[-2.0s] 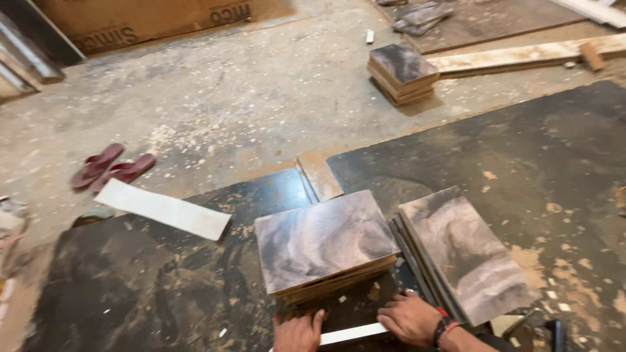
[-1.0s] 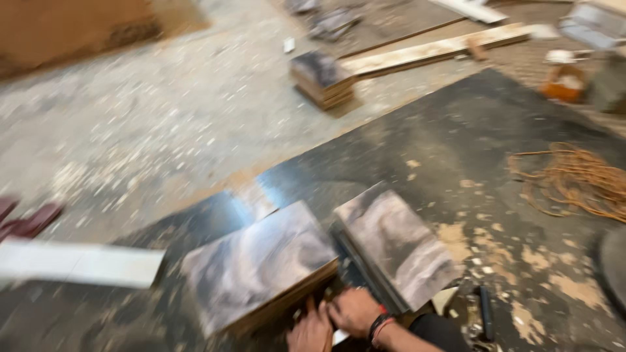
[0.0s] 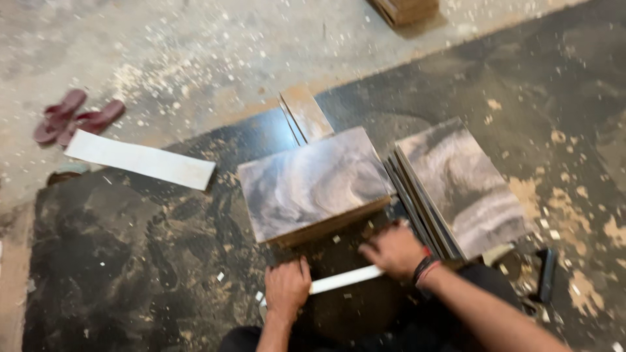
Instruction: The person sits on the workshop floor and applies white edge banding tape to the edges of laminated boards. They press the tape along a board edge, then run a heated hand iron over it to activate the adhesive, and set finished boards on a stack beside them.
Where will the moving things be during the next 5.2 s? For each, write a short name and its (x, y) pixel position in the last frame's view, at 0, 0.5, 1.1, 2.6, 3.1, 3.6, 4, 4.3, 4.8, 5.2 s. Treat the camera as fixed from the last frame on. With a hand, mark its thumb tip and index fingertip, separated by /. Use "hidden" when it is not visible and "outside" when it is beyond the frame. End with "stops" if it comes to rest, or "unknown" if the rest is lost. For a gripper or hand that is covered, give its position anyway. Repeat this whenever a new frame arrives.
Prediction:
brown marbled laminated board: (344, 285) (353, 277) (357, 272) (346, 287) (354, 285) (354, 284) (351, 277) (345, 282) (348, 277) (382, 259)
white edge banding tape: (344, 279) (356, 271) (361, 266) (345, 281) (306, 292) (358, 279) (347, 275) (313, 284) (343, 262) (374, 252)
left hand: (304, 257)/(299, 272) (303, 252)/(298, 258) (308, 249)/(304, 258) (314, 262)/(308, 268) (360, 247)/(354, 260) (340, 256)/(327, 263) (319, 246)/(313, 254) (313, 275)/(296, 255) (319, 283)/(313, 265) (341, 272)/(339, 247)
right hand: (354, 251)/(366, 250) (397, 204)/(386, 226) (418, 247)/(428, 252) (349, 254)/(371, 258) (368, 241)/(381, 247) (373, 243)/(383, 246) (360, 249)/(370, 241) (326, 296)/(316, 269) (373, 268)/(370, 252) (422, 251)/(420, 231)

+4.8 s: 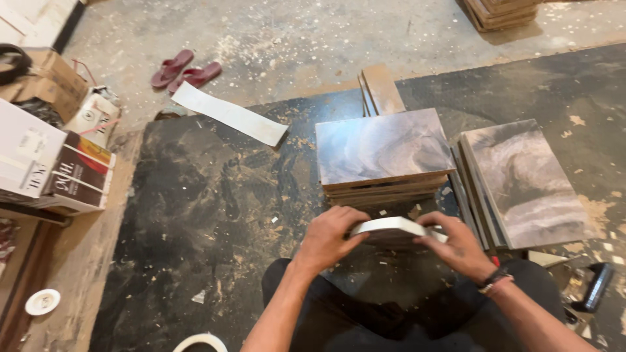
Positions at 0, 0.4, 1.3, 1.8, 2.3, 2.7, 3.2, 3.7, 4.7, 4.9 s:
brown marbled laminated board: (391, 237) (426, 232) (444, 234) (458, 234) (456, 233) (458, 232) (459, 233) (451, 233) (425, 236) (432, 235)
white edge banding tape: (389, 223) (420, 218) (439, 223) (458, 223) (457, 220) (460, 218) (462, 219) (450, 218) (424, 222) (427, 219)
metal hand iron with black handle: (585, 291) (585, 291) (585, 291) (585, 291) (583, 299) outside outside (577, 245) (477, 218) (489, 218)
brown marbled laminated board: (525, 184) (525, 184) (525, 184) (525, 184) (525, 184) (541, 167) (508, 157) stops
left hand: (365, 233)/(363, 217) (387, 229)/(390, 207) (426, 235)/(427, 210) (432, 229)/(435, 221) (433, 225)/(434, 220) (435, 224)/(436, 219) (435, 225)/(436, 220) (425, 225)/(422, 220) (415, 227)/(408, 223) (413, 225)/(408, 220)
right hand: (416, 237)/(416, 223) (466, 237)/(468, 220) (484, 234)/(484, 220) (589, 233)/(603, 228) (589, 254)/(575, 263) outside outside (603, 206)/(589, 205) (470, 177)/(479, 175) (489, 177)/(496, 168)

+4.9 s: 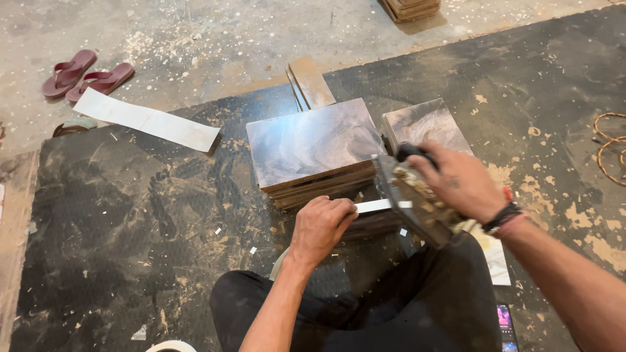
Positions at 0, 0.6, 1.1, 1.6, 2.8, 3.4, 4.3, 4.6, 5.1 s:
brown marbled laminated board: (374, 221) (373, 220) (356, 221) (357, 225) (357, 223) (376, 221) (356, 228) (386, 219) (379, 220)
white edge banding tape: (368, 206) (369, 206) (350, 205) (353, 204) (265, 234) stops
metal hand iron with black handle: (421, 198) (426, 199) (377, 202) (376, 202) (377, 201) (410, 201) (378, 208) (466, 197) (535, 247)
left hand: (356, 214)/(350, 211) (357, 214)/(351, 209) (340, 205)/(338, 202) (351, 203)/(350, 206) (341, 243)/(329, 218) (359, 221)/(354, 212) (352, 223)/(348, 212) (356, 224)/(349, 212) (346, 224)/(341, 208)
right hand: (416, 159)/(421, 149) (420, 158)/(430, 153) (376, 160)/(386, 153) (378, 159)/(390, 153) (375, 160)/(386, 154) (410, 162)/(425, 154) (368, 172)/(383, 164) (467, 159)/(478, 152) (533, 215)/(530, 211)

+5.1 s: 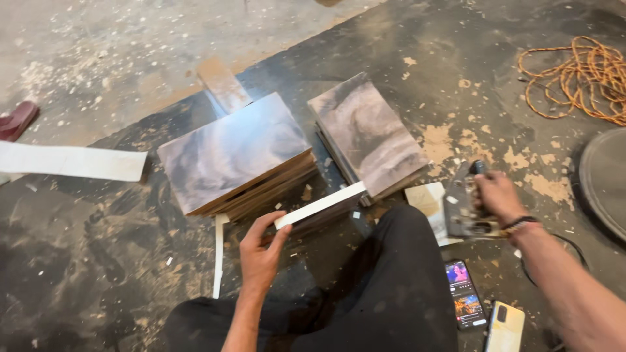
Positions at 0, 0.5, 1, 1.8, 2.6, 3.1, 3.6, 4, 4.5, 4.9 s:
brown marbled laminated board: (323, 213) (326, 213) (324, 212) (352, 203) (334, 211) (329, 217) (327, 209) (308, 208) (360, 184) (414, 148)
metal hand iron with black handle: (474, 203) (445, 201) stops
left hand: (290, 226)/(282, 211) (291, 226)/(287, 214) (306, 219)/(302, 208) (315, 225)/(313, 220) (313, 230)/(300, 206) (309, 225)/(304, 214) (280, 236)/(289, 211) (289, 215)/(284, 217) (322, 200)/(330, 209) (336, 277)/(333, 288)
right hand: (472, 170)/(471, 166) (436, 162)/(446, 158) (313, 184)/(309, 161) (249, 209)/(252, 181) (231, 255)/(219, 210) (316, 222)/(306, 176) (251, 290)/(241, 259) (348, 247)/(355, 229) (396, 238)/(386, 227) (426, 177)/(430, 167)

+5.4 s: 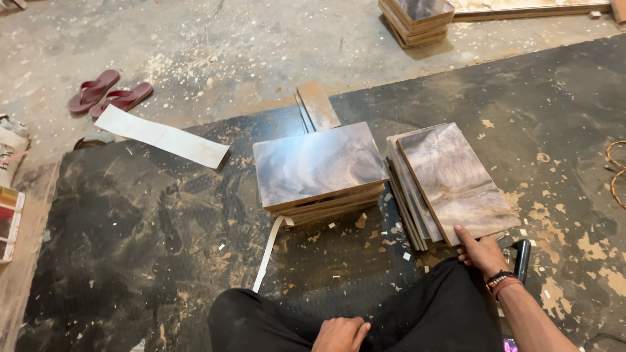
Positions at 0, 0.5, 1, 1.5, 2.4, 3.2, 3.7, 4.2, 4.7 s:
brown marbled laminated board: (458, 181) (446, 179) (449, 178) (445, 177) (451, 180) stops
white edge banding tape: (267, 252) (267, 252) (272, 239) (289, 238) (289, 234) (334, 338) (331, 322) (326, 315) (331, 319)
grey swirl-patterned laminated board: (319, 164) (319, 164) (319, 164) (319, 164) (319, 164) (319, 164) (319, 164) (341, 181) (376, 234)
left hand: (371, 321)/(361, 330) (363, 311)/(355, 318) (277, 262)/(257, 251) (286, 271)/(286, 255) (268, 255)/(265, 247) outside/(305, 348) (345, 333)/(332, 312) (340, 317)/(327, 292) (338, 328)/(330, 305)
right hand: (448, 215)/(451, 249) (441, 218)/(451, 252) (450, 223)/(453, 240) (437, 218)/(427, 232) (388, 281)/(384, 272) (350, 301)/(345, 291) (326, 226)/(330, 193) (373, 200)/(358, 182) (420, 241)/(417, 222)

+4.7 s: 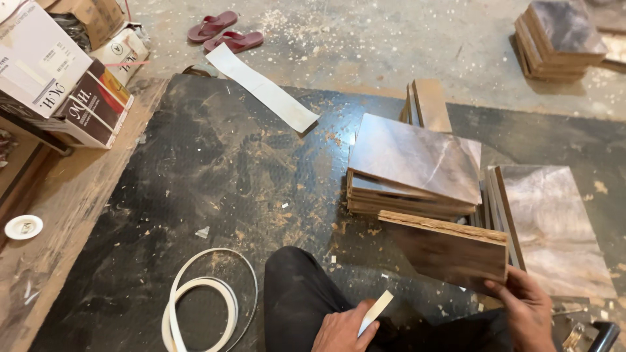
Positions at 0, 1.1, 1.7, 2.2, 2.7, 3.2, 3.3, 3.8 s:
white edge banding tape: (375, 313) (369, 317) (372, 319) (358, 310) (258, 345) outside (292, 340) (306, 271)
grey swirl-patterned laminated board: (450, 252) (464, 267) (419, 266) (410, 262) (419, 259) (412, 249) (403, 243) (437, 269)
left hand: (375, 324)/(372, 300) (370, 327)/(369, 305) (371, 331)/(376, 305) (358, 302)/(356, 296) outside/(358, 350) (357, 347)/(360, 333) (353, 321)/(350, 308) (368, 266)/(371, 253)
right hand: (490, 278)/(494, 257) (486, 270)/(473, 254) (421, 265)/(419, 250) (431, 265)/(434, 250) (416, 267)/(423, 246) (416, 254)/(415, 234) (431, 251)/(437, 243) (436, 271)/(435, 259)

